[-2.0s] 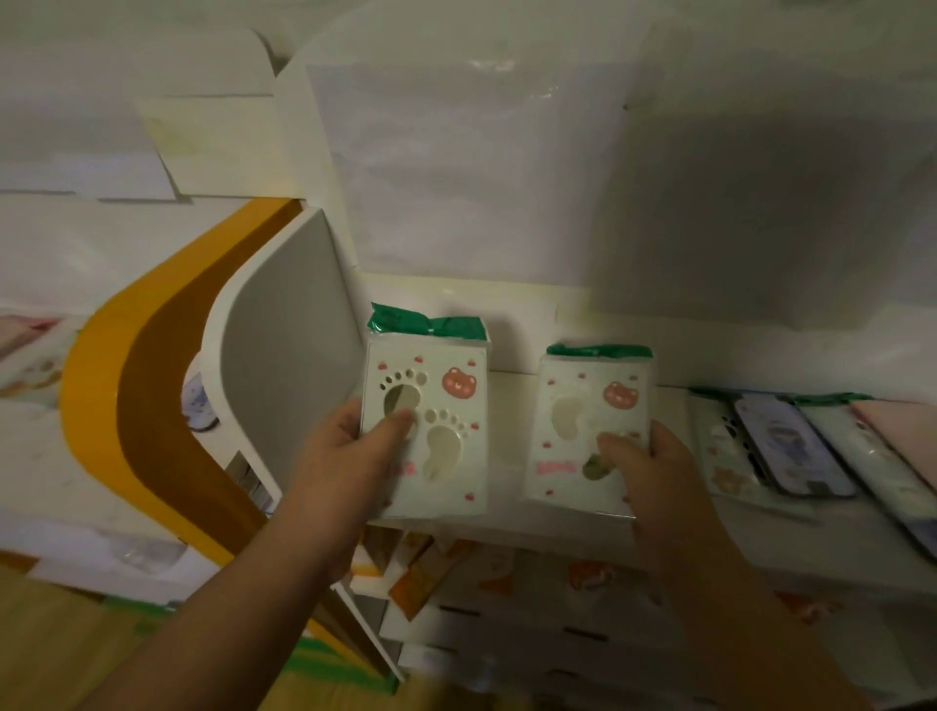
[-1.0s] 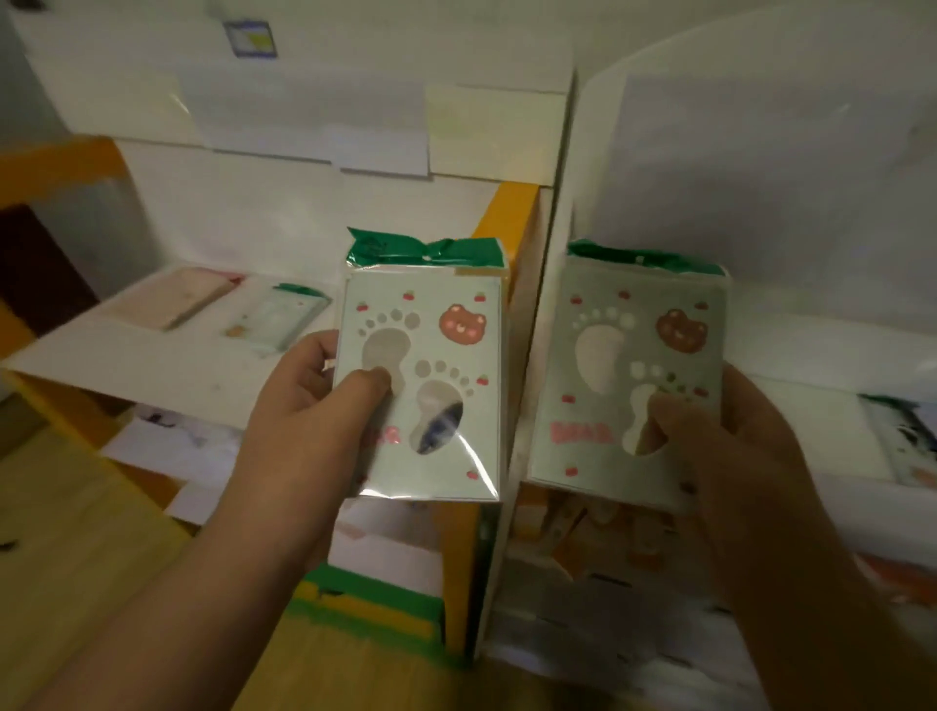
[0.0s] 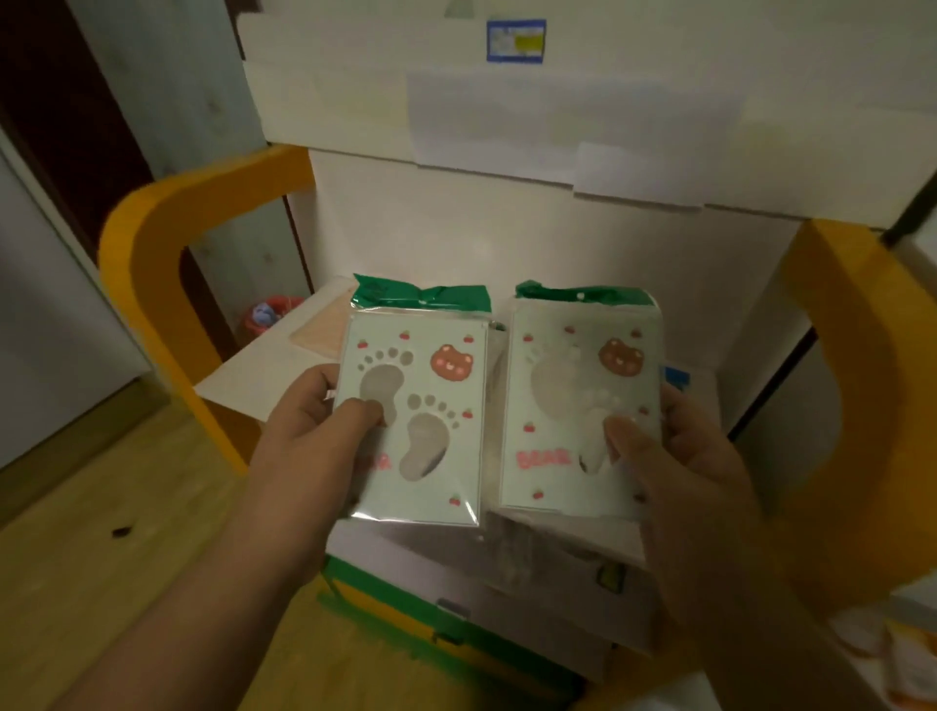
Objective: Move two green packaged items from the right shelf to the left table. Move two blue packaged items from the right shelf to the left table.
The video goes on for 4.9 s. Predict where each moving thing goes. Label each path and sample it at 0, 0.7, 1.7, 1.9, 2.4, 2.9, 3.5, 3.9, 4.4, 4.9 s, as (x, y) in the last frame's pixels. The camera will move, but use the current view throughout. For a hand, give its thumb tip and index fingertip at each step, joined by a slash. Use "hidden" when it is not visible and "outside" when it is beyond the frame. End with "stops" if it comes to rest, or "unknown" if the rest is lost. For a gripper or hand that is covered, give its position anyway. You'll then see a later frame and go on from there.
green footprint pack with red bear: (416, 405) (445, 327) (450, 345) (430, 328) hidden hidden hidden hidden hidden hidden
green footprint pack with red bear: (580, 403) (560, 349) (496, 353) (468, 344) (459, 349) (470, 349) (484, 349) stops
left hand: (371, 402)/(382, 387) (420, 318)/(435, 310) (433, 343)/(441, 335) (417, 336)/(429, 317) (407, 321)/(419, 302) (460, 309)/(482, 280) (739, 401)/(767, 332) outside outside outside
right hand: (616, 417)/(620, 373) (585, 360)/(586, 337) (518, 358)/(521, 343) (493, 343)/(498, 330) (481, 351)/(485, 356) (492, 341)/(524, 318) outside outside outside outside

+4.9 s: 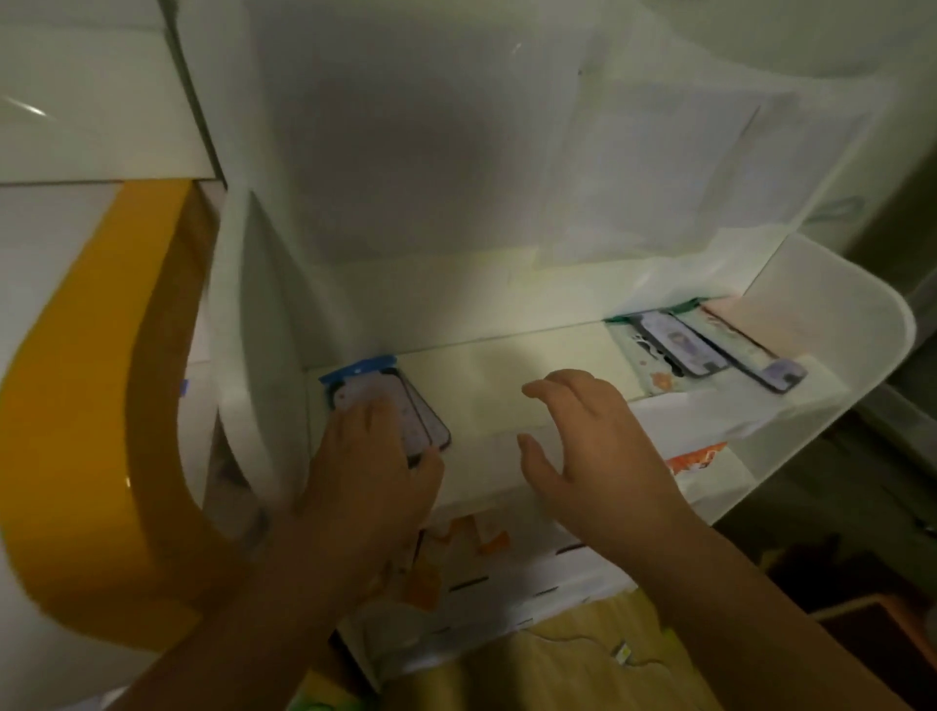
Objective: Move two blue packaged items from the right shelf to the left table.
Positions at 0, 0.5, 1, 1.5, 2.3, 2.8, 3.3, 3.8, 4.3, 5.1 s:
blue pack with cartoon girl: (381, 406) (390, 398) (394, 397) (377, 378) (450, 331) (492, 347) (236, 429) outside outside outside
blue pack with cartoon girl: (427, 421) (427, 421) (427, 421) (403, 383) (524, 377) (577, 352) (479, 360) outside outside (8, 413)
left hand: (427, 441)/(396, 407) (443, 428)/(383, 377) (393, 406)/(381, 362) (366, 381)/(353, 332) (441, 320)/(400, 257) (475, 333)/(431, 270) (153, 422)/(58, 323) unknown
right hand: (525, 439)/(526, 392) (517, 412)/(510, 369) (489, 415)/(481, 378) (371, 460)/(399, 374) (531, 367)/(524, 368) (608, 353)/(593, 335) (519, 391)/(492, 357) outside outside (13, 413)/outside

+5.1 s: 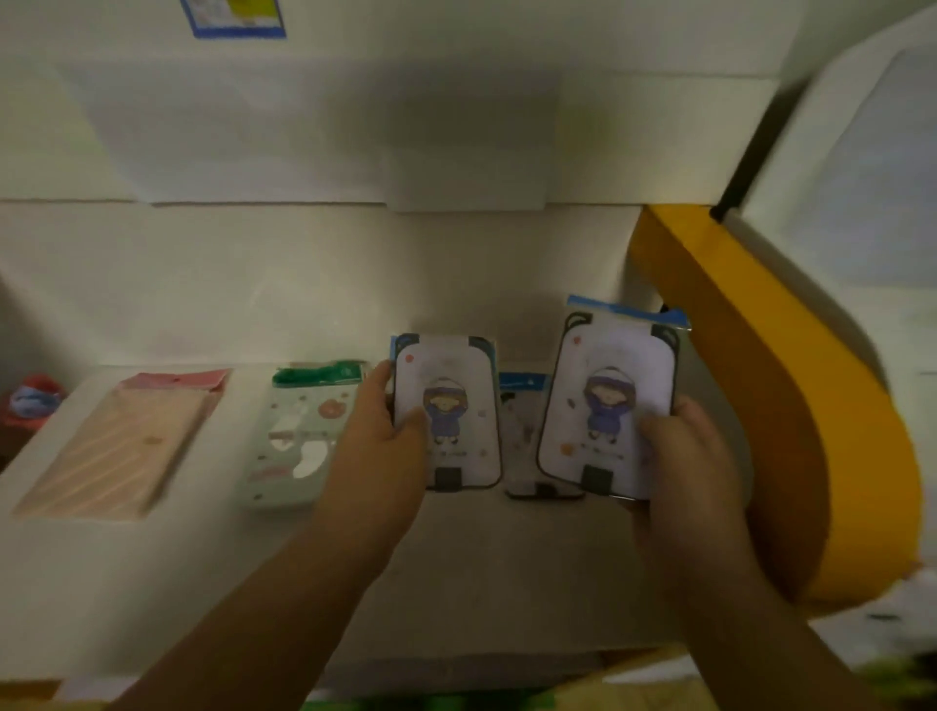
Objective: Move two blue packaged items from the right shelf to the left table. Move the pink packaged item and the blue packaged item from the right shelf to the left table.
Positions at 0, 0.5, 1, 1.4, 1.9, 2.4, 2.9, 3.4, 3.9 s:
blue pack with cartoon girl: (445, 412) (490, 423) (526, 432) (511, 437) hidden hidden hidden hidden hidden
blue pack with cartoon girl: (609, 400) (607, 400) (611, 416) (575, 424) (551, 436) (554, 439) (554, 439) (554, 439) hidden
right hand: (636, 403)/(624, 374) (634, 414)/(621, 380) (639, 431)/(628, 397) (603, 429)/(592, 413) (576, 437)/(585, 438) (535, 462)/(562, 421) (733, 533)/(778, 457) outside outside

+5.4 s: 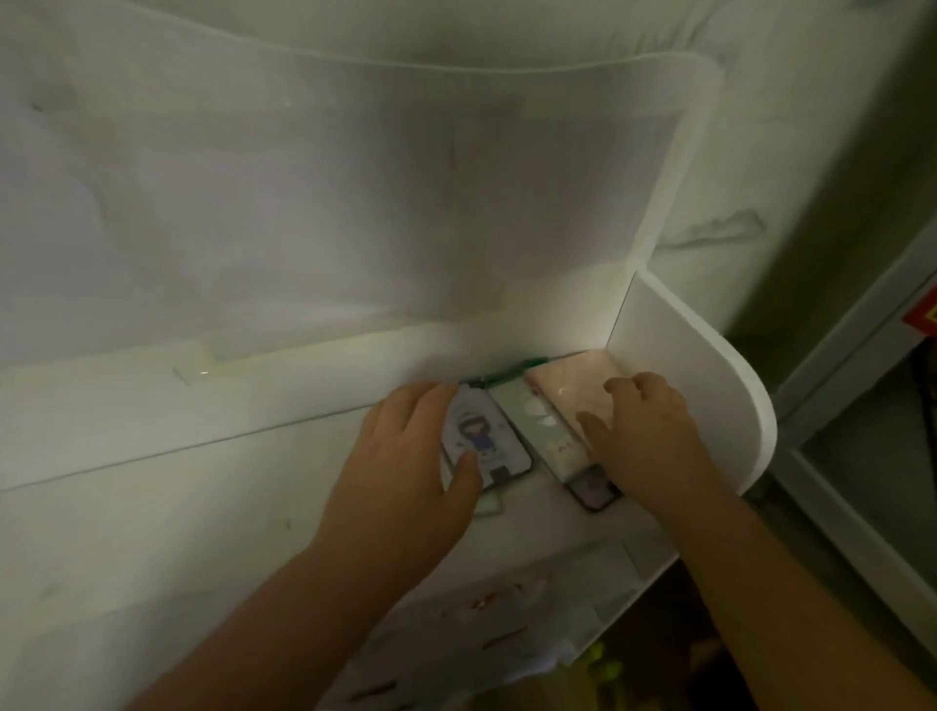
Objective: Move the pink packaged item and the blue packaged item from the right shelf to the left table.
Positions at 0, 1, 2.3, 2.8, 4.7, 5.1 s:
blue pack with cartoon girl: (480, 435) (474, 433) (335, 434) outside hidden outside
pink quilted pack: (583, 393) (601, 400) (504, 412) (83, 662) hidden outside
left hand: (477, 449)/(459, 375) (509, 447)/(450, 393) (311, 435)/(305, 410) outside unknown
right hand: (587, 411)/(609, 388) (608, 387)/(614, 367) (522, 390)/(519, 390) (146, 607)/(132, 608) unknown

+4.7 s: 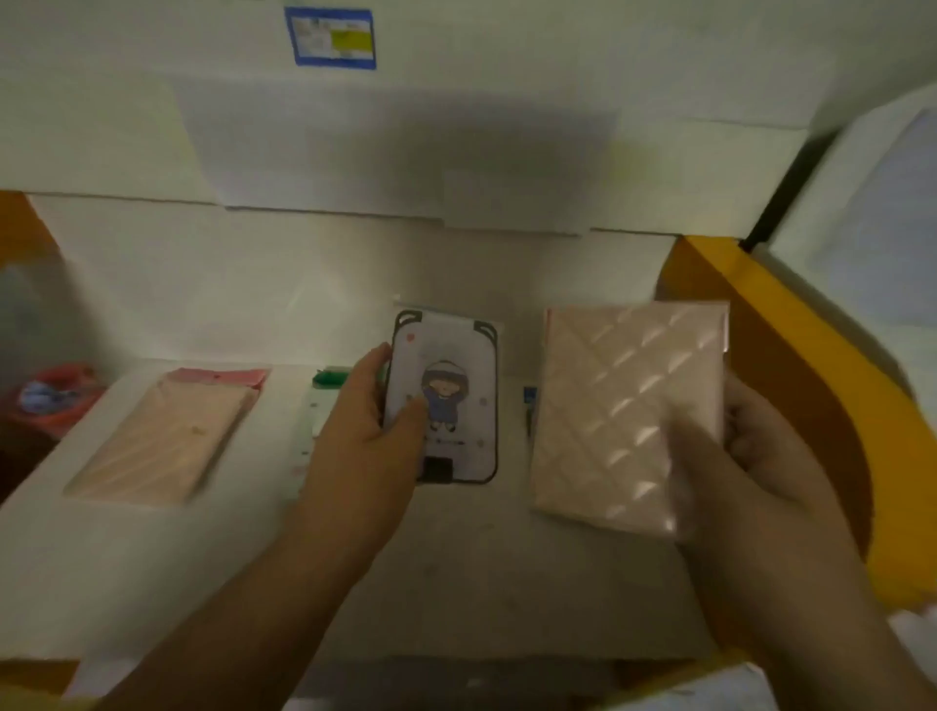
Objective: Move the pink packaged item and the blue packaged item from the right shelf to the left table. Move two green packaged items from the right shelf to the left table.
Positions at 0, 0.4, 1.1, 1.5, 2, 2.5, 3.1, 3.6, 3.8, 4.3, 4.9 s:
blue pack with cartoon girl: hidden (535, 429) (570, 442) (570, 446) (570, 451) (570, 451) (570, 451) (570, 451) (570, 451) hidden hidden
pink quilted pack: hidden (660, 536) (673, 530) (561, 488) (272, 471) (163, 433) (146, 424) (148, 443) (148, 443) hidden hidden

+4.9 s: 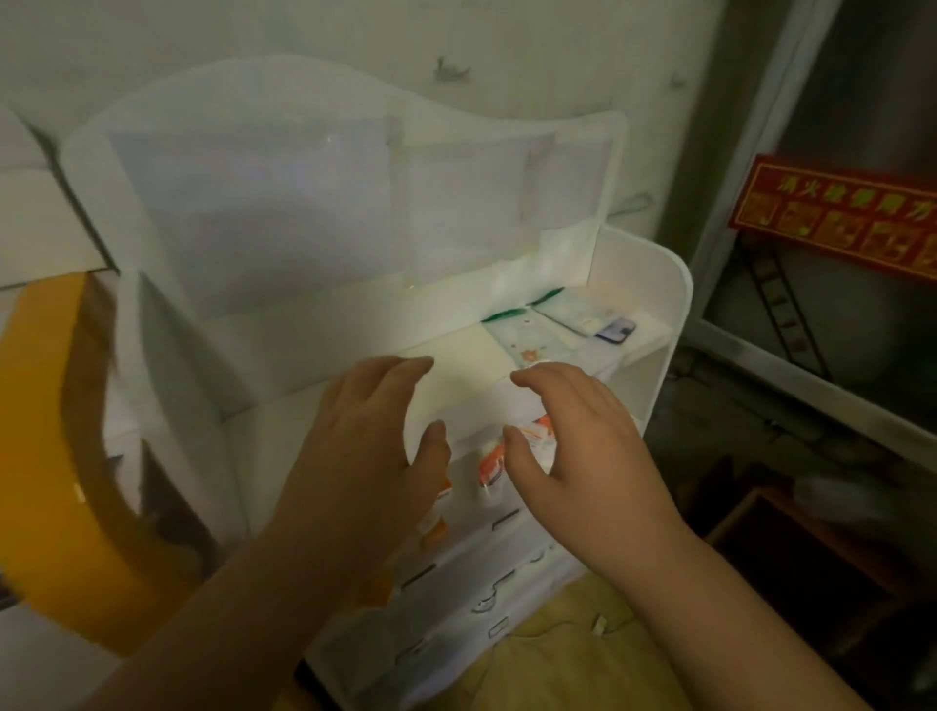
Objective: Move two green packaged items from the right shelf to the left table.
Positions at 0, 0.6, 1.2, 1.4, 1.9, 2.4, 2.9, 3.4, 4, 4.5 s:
green footprint pack with heart: (524, 339) (524, 339) (524, 339) (524, 339) (524, 339) (521, 339) (518, 338) (507, 333) (460, 335) (299, 477)
green footprint pack with white bear: (575, 312) (575, 312) (575, 312) (575, 312) (577, 309) (598, 291) (600, 281) (586, 278) (544, 293) (430, 389)
left hand: (439, 426)/(432, 359) (519, 323)/(515, 288) (558, 290)/(545, 264) (562, 300)/(549, 275) (567, 307)/(538, 292) (574, 332)/(519, 321) (562, 333)/(496, 299) (522, 311)/(492, 295) (464, 310)/(435, 281) (256, 488)/(230, 424)
right hand: (505, 430)/(508, 376) (561, 330)/(563, 301) (589, 298)/(594, 280) (574, 319)/(589, 298) (580, 308)/(591, 297) (611, 284)/(606, 284) (614, 275)/(611, 275) (602, 271)/(598, 273) (565, 283)/(557, 285) (460, 387)/(472, 403)

